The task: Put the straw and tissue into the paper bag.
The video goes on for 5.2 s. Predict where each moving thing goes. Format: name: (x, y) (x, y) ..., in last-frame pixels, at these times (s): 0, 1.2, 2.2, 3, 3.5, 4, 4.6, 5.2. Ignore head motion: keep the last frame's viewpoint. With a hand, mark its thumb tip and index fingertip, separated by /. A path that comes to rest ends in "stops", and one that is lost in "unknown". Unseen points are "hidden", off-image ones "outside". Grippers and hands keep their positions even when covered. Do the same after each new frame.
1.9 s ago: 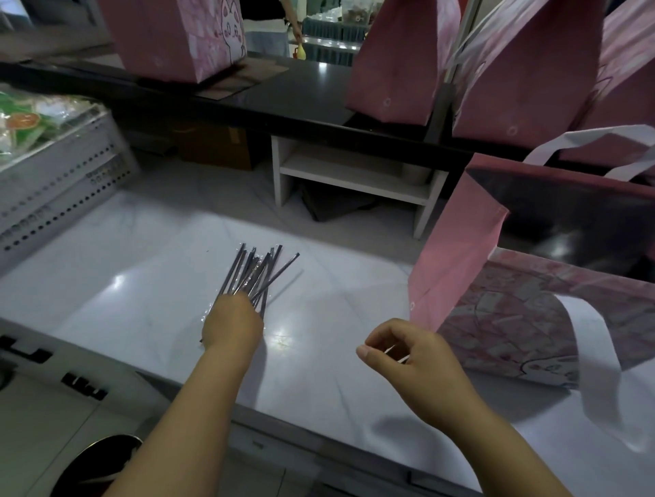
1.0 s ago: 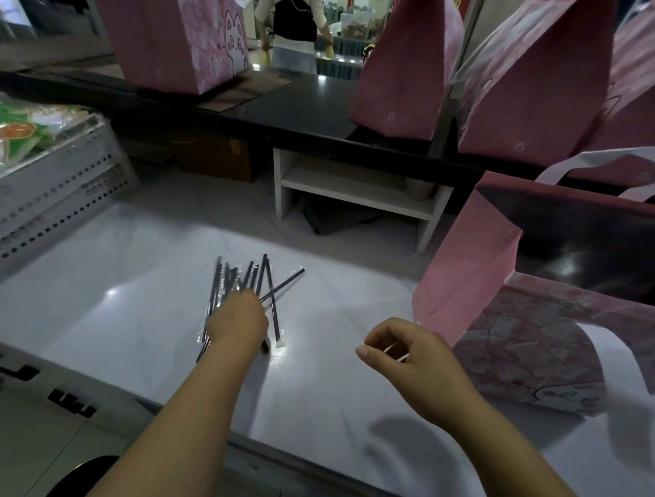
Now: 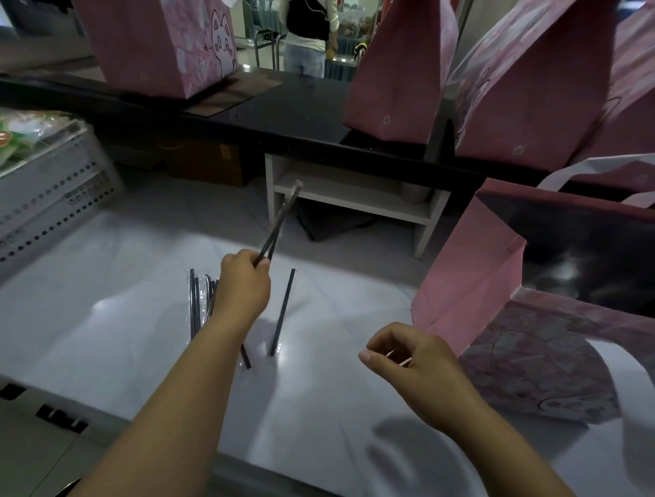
wrapped black straws: (272, 238) outside outside outside outside outside outside outside
left hand: (262, 256)/(264, 265) outside outside outside outside outside outside outside
right hand: (361, 351)/(369, 356) outside outside outside outside outside outside outside

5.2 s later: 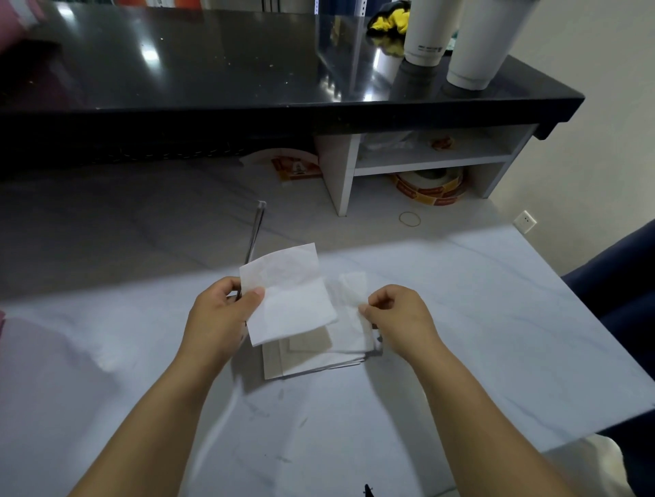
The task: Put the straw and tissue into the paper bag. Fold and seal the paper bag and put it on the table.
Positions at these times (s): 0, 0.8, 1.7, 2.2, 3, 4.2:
wrapped black straws: (253, 241) (271, 251) hidden hidden hidden hidden
white paper tissues: (289, 293) (309, 295) (7, 182) hidden outside outside
left hand: (258, 285)/(261, 283) (279, 283)/(281, 283) unknown
right hand: (361, 305)/(368, 306) (329, 289)/(330, 273) (9, 131)/outside unknown

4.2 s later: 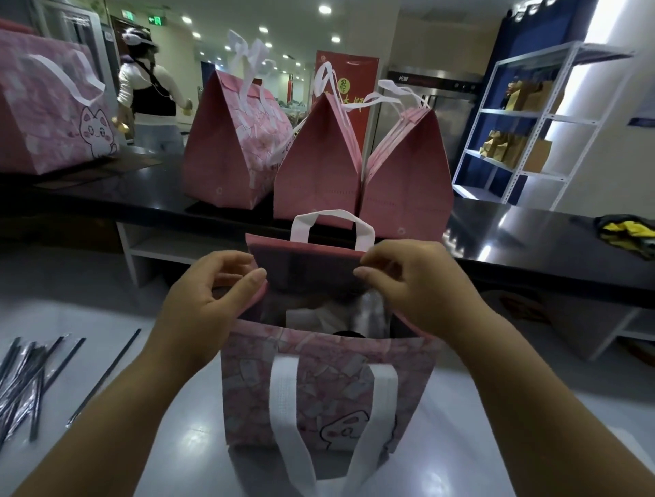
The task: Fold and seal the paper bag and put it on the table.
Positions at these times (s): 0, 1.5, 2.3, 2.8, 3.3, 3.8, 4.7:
pink cat-print paper bag: (322, 359) (328, 372) (332, 378) (332, 376) (331, 378) (331, 377) (332, 386)
left hand: (273, 270)/(259, 259) (282, 326)/(269, 289) (268, 312)/(282, 308) (276, 322)/(291, 309) (327, 323)/(291, 310) (329, 318)/(300, 306) (253, 312)/(265, 305)
right hand: (356, 269)/(358, 264) (383, 329)/(384, 314) (398, 327)/(404, 317) (392, 332)/(390, 314) (360, 324)/(372, 304) (353, 313)/(359, 304) (417, 335)/(413, 331)

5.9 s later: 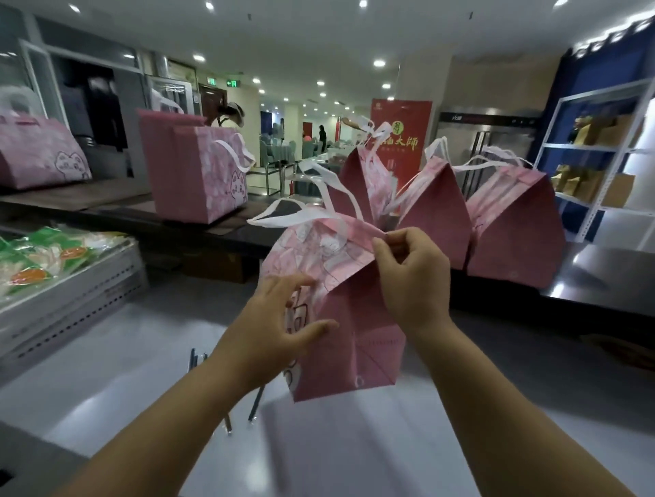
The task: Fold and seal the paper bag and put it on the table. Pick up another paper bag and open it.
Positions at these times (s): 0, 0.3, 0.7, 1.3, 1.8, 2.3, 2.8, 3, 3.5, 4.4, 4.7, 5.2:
pink cat-print paper bag: (333, 305) (295, 254) (259, 223) (266, 207) (295, 202) (294, 192) stops
pink cat-print paper bag: (194, 169) (194, 169) (194, 169) (194, 169) (194, 169) (194, 169) (205, 188) (198, 185) (157, 179) (355, 357) (412, 373) (429, 378)
left hand: (336, 324)/(322, 280) (262, 268)/(263, 232) (215, 197)/(229, 180) (231, 200)/(240, 186) (262, 201)/(271, 184) (179, 179)/(176, 175) (157, 180)/(158, 170) (141, 171)/(145, 163) (74, 162)/(68, 150) (302, 351)/(301, 330) (369, 370)/(363, 350) (412, 328)/(398, 305)
right hand: (378, 236)/(380, 243) (307, 186)/(310, 189) (268, 131)/(271, 134) (259, 145)/(261, 148) (277, 154)/(282, 143) (208, 162)/(214, 157) (196, 145)/(190, 131) (193, 136)/(183, 124) (164, 129)/(155, 108) (423, 319)/(415, 288) (454, 362)/(452, 333) (504, 327)/(502, 315)

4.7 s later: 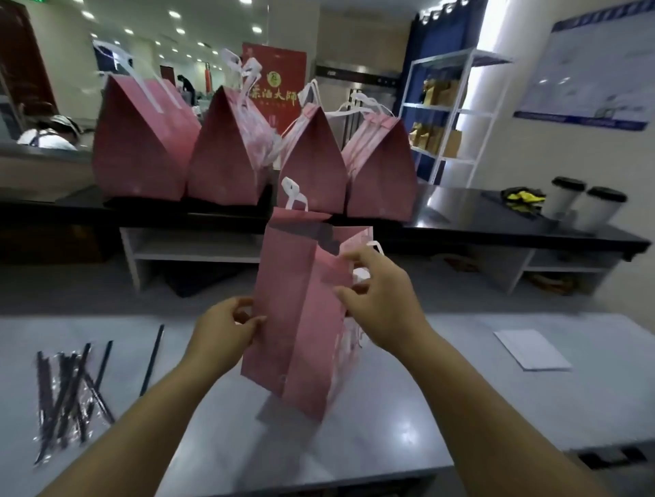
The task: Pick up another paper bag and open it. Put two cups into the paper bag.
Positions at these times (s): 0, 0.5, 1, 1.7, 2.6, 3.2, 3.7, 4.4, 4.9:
pink cat-print paper bag: (307, 313) (322, 311) (334, 304) (329, 305) stops
white cup with black lid: (598, 209) (598, 209) (598, 209) (598, 209) (598, 209) (598, 209) (605, 211) (541, 216) (433, 199)
left hand: (264, 317)/(256, 300) (296, 266)/(283, 249) (295, 262)/(297, 244) (368, 206)/(369, 202) (564, 224)/(562, 225) (556, 193)/(555, 194) (560, 196)/(561, 195) (494, 200)/(490, 196) (360, 205)/(350, 202)
right hand: (335, 288)/(331, 262) (373, 251)/(372, 242) (390, 273)/(396, 269) (442, 236)/(441, 240) (608, 230)/(610, 234) (588, 190)/(613, 177) (602, 188)/(611, 181) (552, 195)/(540, 185) (456, 177)/(430, 171)

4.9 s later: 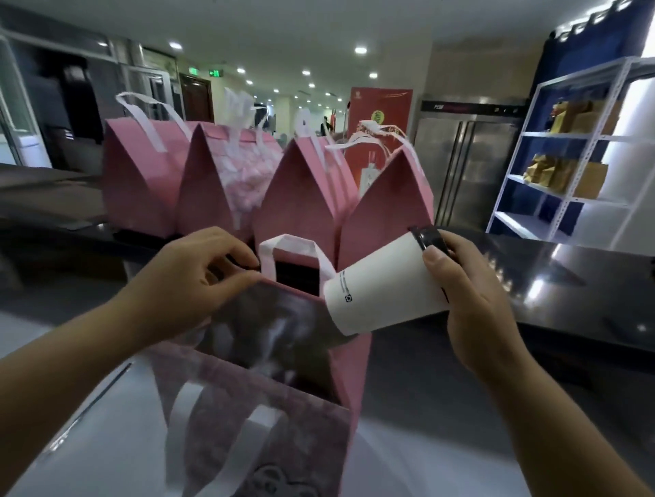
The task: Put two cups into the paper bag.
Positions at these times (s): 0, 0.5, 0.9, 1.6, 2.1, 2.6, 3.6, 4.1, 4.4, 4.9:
pink cat-print paper bag: (261, 395) (279, 401) (287, 426) (305, 438) (305, 413) stops
white cup with black lid: (387, 284) (245, 305) (245, 356) (234, 387) (242, 393) (235, 364) hidden hidden hidden hidden
left hand: (262, 279)/(261, 271) (215, 340)/(237, 293) (176, 408)/(233, 278) (214, 366)/(245, 276) (190, 379)/(227, 263) (203, 272)/(221, 251) outside outside outside outside
right hand: (432, 252)/(411, 231) (255, 299)/(264, 251) (233, 369)/(236, 317) (236, 403)/(225, 353) (250, 411)/(226, 357) (288, 310)/(288, 300) outside outside outside outside

